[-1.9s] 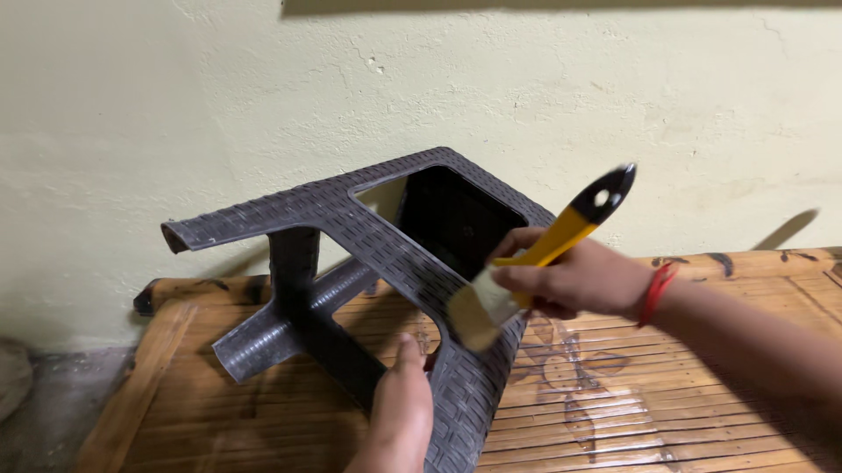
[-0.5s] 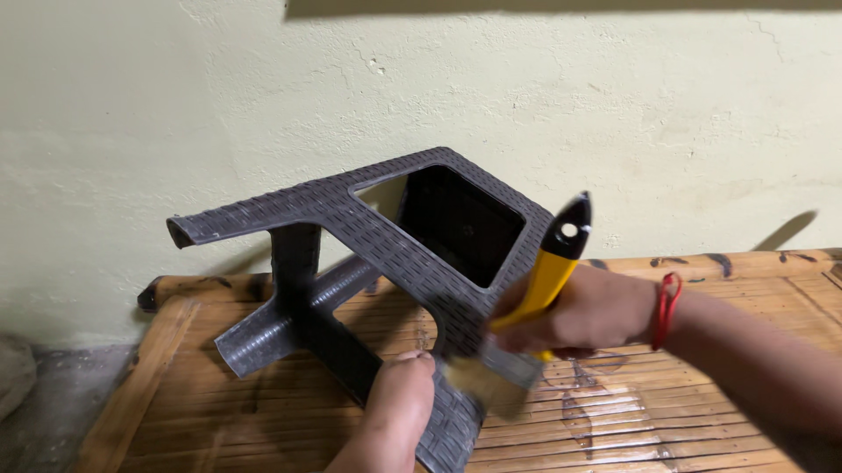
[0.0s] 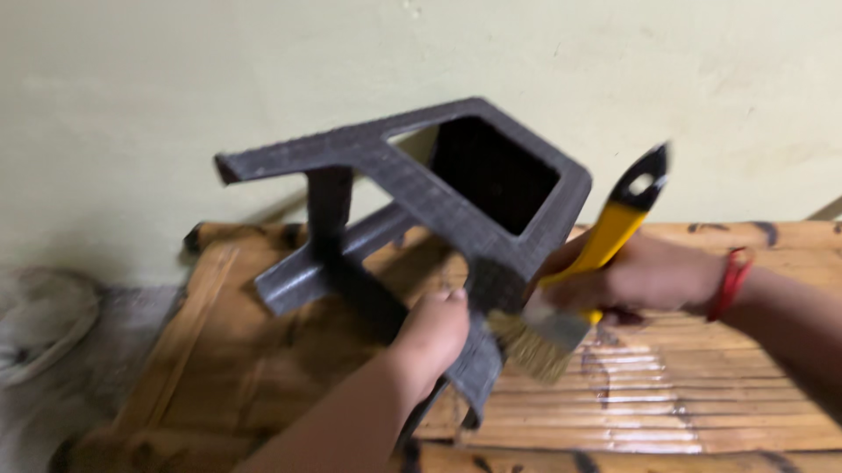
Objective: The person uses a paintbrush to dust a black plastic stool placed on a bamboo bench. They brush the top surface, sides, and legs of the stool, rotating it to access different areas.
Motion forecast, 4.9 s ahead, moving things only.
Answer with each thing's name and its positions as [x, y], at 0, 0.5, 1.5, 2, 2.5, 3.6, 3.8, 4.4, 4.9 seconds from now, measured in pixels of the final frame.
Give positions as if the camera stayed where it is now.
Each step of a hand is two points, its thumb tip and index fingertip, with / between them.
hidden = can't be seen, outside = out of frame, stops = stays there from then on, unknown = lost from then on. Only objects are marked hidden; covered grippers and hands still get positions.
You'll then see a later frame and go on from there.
black plastic stool: [414, 223] [401, 228] [393, 222] [392, 222] [389, 220] [420, 256] [413, 254] [418, 253] [410, 263]
yellow and black paintbrush: [589, 263] [597, 300] [605, 312] [582, 332] [577, 351] [770, 369] [698, 310] [664, 275] [544, 198]
left hand: [459, 291]/[470, 317] [459, 292]/[472, 310] [461, 300]/[451, 343] [450, 289]/[451, 332] [448, 286]/[449, 330] [441, 217]/[423, 266] [423, 210]/[403, 244] [412, 219]/[410, 246] [348, 166]/[355, 211]
right hand: [543, 297]/[533, 292] [550, 337]/[534, 319] [538, 337]/[539, 332] [521, 358]/[517, 352] [526, 383]/[515, 363] [681, 334]/[664, 354] [621, 280]/[595, 295] [573, 223]/[560, 231] [479, 184]/[463, 213]

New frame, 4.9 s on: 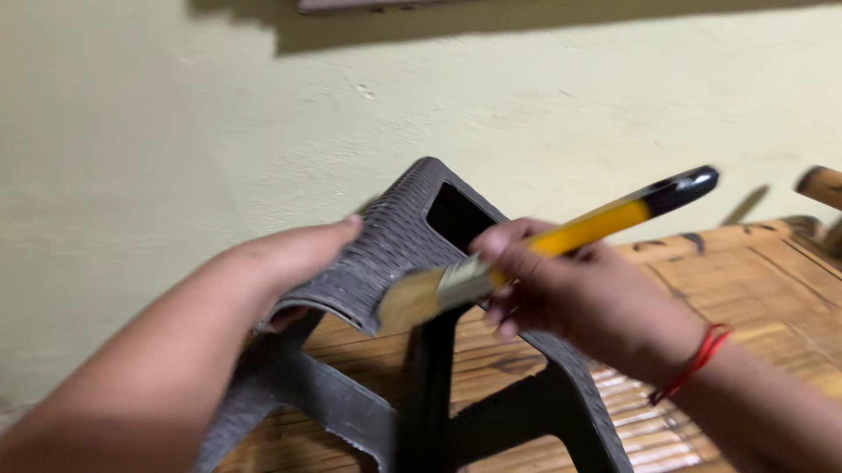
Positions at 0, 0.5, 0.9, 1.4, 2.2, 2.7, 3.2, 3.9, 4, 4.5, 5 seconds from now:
black plastic stool: [418, 315] [409, 313] [403, 315] [409, 311] [404, 315] [408, 312] [404, 312] [400, 315] [405, 312] [411, 314] [405, 318]
yellow and black paintbrush: [546, 247] [534, 257] [533, 261] [542, 242] [538, 231] [538, 248] [536, 235] [518, 240] [533, 233] [536, 231] [501, 240]
left hand: [351, 234]/[357, 274] [321, 210]/[313, 250] [332, 215]/[315, 255] [337, 218]/[318, 256] [342, 229]/[323, 272] [340, 230]/[323, 268] [334, 221]/[340, 271] [326, 221]/[329, 269] [327, 219]/[328, 248] [317, 200]/[339, 264] [315, 195]/[330, 252]
right hand: [492, 243]/[476, 267] [487, 233]/[460, 266] [489, 241]/[458, 268] [504, 226]/[479, 256] [493, 213]/[478, 249] [485, 231]/[475, 252] [485, 217]/[472, 253] [480, 230]/[456, 254] [491, 217]/[480, 255] [493, 220]/[477, 258] [460, 221]/[439, 260]

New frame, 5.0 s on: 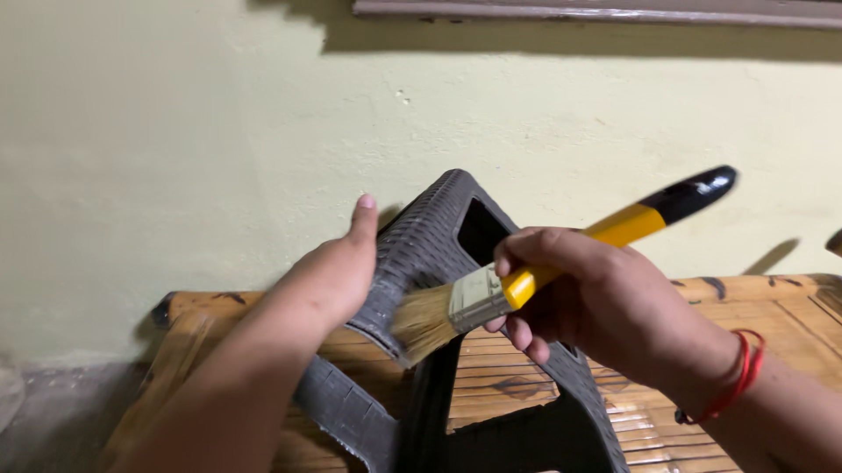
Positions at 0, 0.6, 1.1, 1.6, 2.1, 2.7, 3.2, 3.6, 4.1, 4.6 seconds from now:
yellow and black paintbrush: [566, 260] [561, 250] [557, 273] [556, 255] [553, 232] [542, 206] [562, 209] [561, 234] [591, 287] [582, 276]
left hand: [376, 193]/[376, 251] [379, 193]/[370, 241] [382, 187]/[372, 231] [366, 203]/[334, 250] [357, 186]/[350, 244] [378, 187]/[382, 252] [409, 199]/[393, 270] [402, 218]/[377, 291] [396, 216]/[374, 284] [424, 270]/[351, 236]
right hand: [526, 236]/[498, 272] [529, 225]/[497, 257] [524, 246]/[489, 273] [515, 221]/[485, 256] [511, 213]/[491, 248] [489, 196]/[469, 231] [497, 207]/[475, 248] [506, 225]/[478, 255] [541, 261]/[507, 294] [546, 250]/[510, 276]

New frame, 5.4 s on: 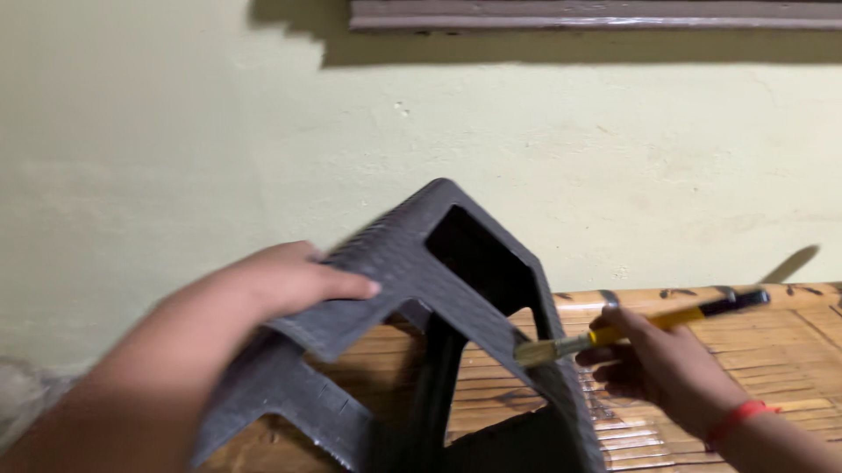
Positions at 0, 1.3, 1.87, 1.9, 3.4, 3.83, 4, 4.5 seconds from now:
black plastic stool: [414, 326] [480, 341] [450, 328] [448, 329] [446, 326] [457, 340] [479, 341] [486, 348]
yellow and black paintbrush: [638, 328] [704, 278] [618, 276] [629, 279] [698, 274] [770, 330] [702, 293] [741, 317]
left hand: [374, 292]/[336, 292] [408, 398]/[345, 386] [417, 366]/[380, 304] [417, 364]/[380, 303] [465, 352]/[443, 307] [555, 325]/[523, 303] [563, 332]/[536, 302] [590, 333]/[537, 304]
right hand: [611, 313]/[593, 336] [663, 269]/[649, 282] [577, 282]/[581, 291] [593, 282]/[600, 295] [656, 271]/[646, 266] [728, 332]/[696, 335] [666, 296]/[644, 287] [711, 311]/[682, 330]

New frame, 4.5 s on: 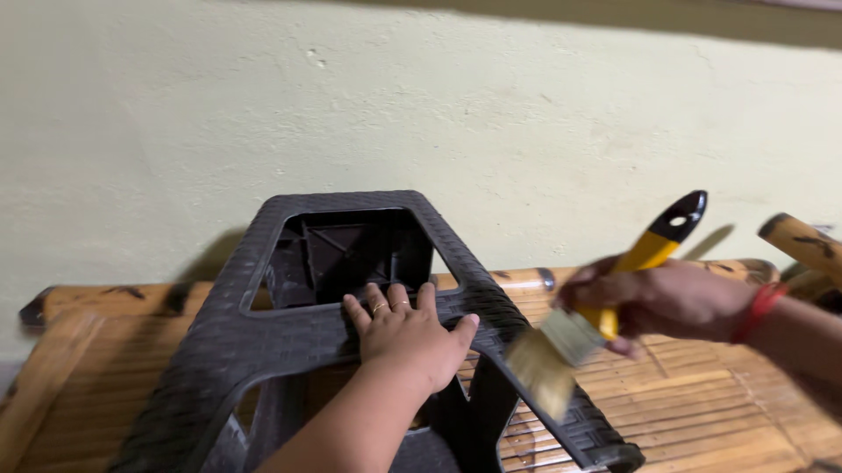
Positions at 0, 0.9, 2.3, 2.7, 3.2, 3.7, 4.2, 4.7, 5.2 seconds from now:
black plastic stool: [355, 335] [363, 334] [368, 329] [384, 297] [443, 328] [470, 341] [471, 345] [474, 347] [466, 341]
yellow and black paintbrush: [612, 300] [617, 293] [664, 323] [760, 399] [560, 305] [492, 280] [476, 314] [476, 316] [640, 254]
left hand: [467, 316]/[421, 283] [464, 307]/[426, 279] [490, 287]/[425, 273] [492, 237]/[447, 286] [393, 248]/[401, 297] [349, 310]/[344, 317] [339, 340]/[375, 362] [347, 328]/[326, 347] [371, 334]/[342, 297]
right hand: [583, 294]/[558, 313] [588, 308]/[564, 315] [630, 309]/[616, 332] [724, 360]/[693, 382] [515, 284]/[494, 304] [439, 291]/[432, 316] [424, 327]/[419, 362] [429, 320]/[425, 360] [596, 267]/[602, 295]

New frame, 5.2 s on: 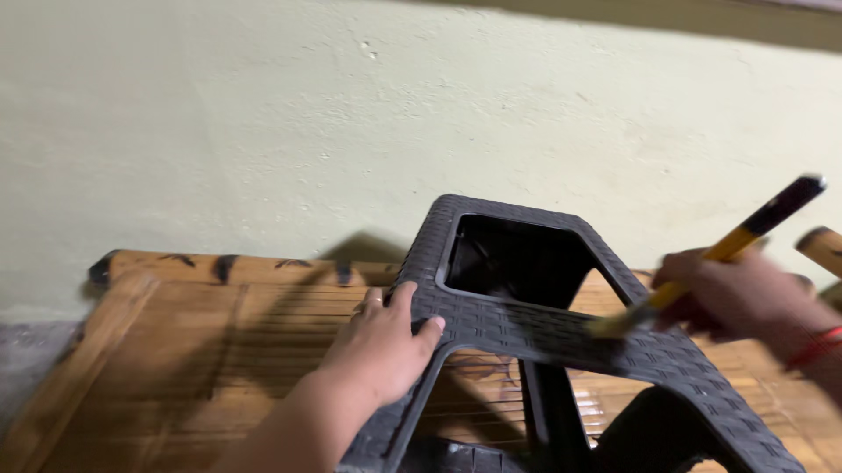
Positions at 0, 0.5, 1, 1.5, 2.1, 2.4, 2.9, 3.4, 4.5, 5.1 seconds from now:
black plastic stool: [526, 335] [505, 326] [509, 342] [503, 343] [485, 336] [494, 331] [487, 339] stops
yellow and black paintbrush: [704, 263] [468, 252] [658, 291] [462, 247] [635, 280] [442, 239] [691, 292] [515, 274] [661, 292] [500, 254]
left hand: [435, 320]/[402, 284] [431, 322]/[403, 283] [437, 326]/[411, 288] [454, 344]/[404, 283] [459, 364]/[398, 271] [462, 366]/[392, 266] [457, 365]/[404, 281] [465, 365]/[404, 279] [455, 365]/[403, 284] [464, 370]/[403, 278]
right hand: [656, 273]/[660, 301] [433, 266]/[436, 294] [619, 296]/[625, 296] [438, 267]/[456, 276] [615, 283]/[637, 307] [419, 257]/[436, 259] [659, 298]/[682, 309] [482, 269]/[487, 279] [620, 294]/[637, 303] [454, 263]/[465, 270]

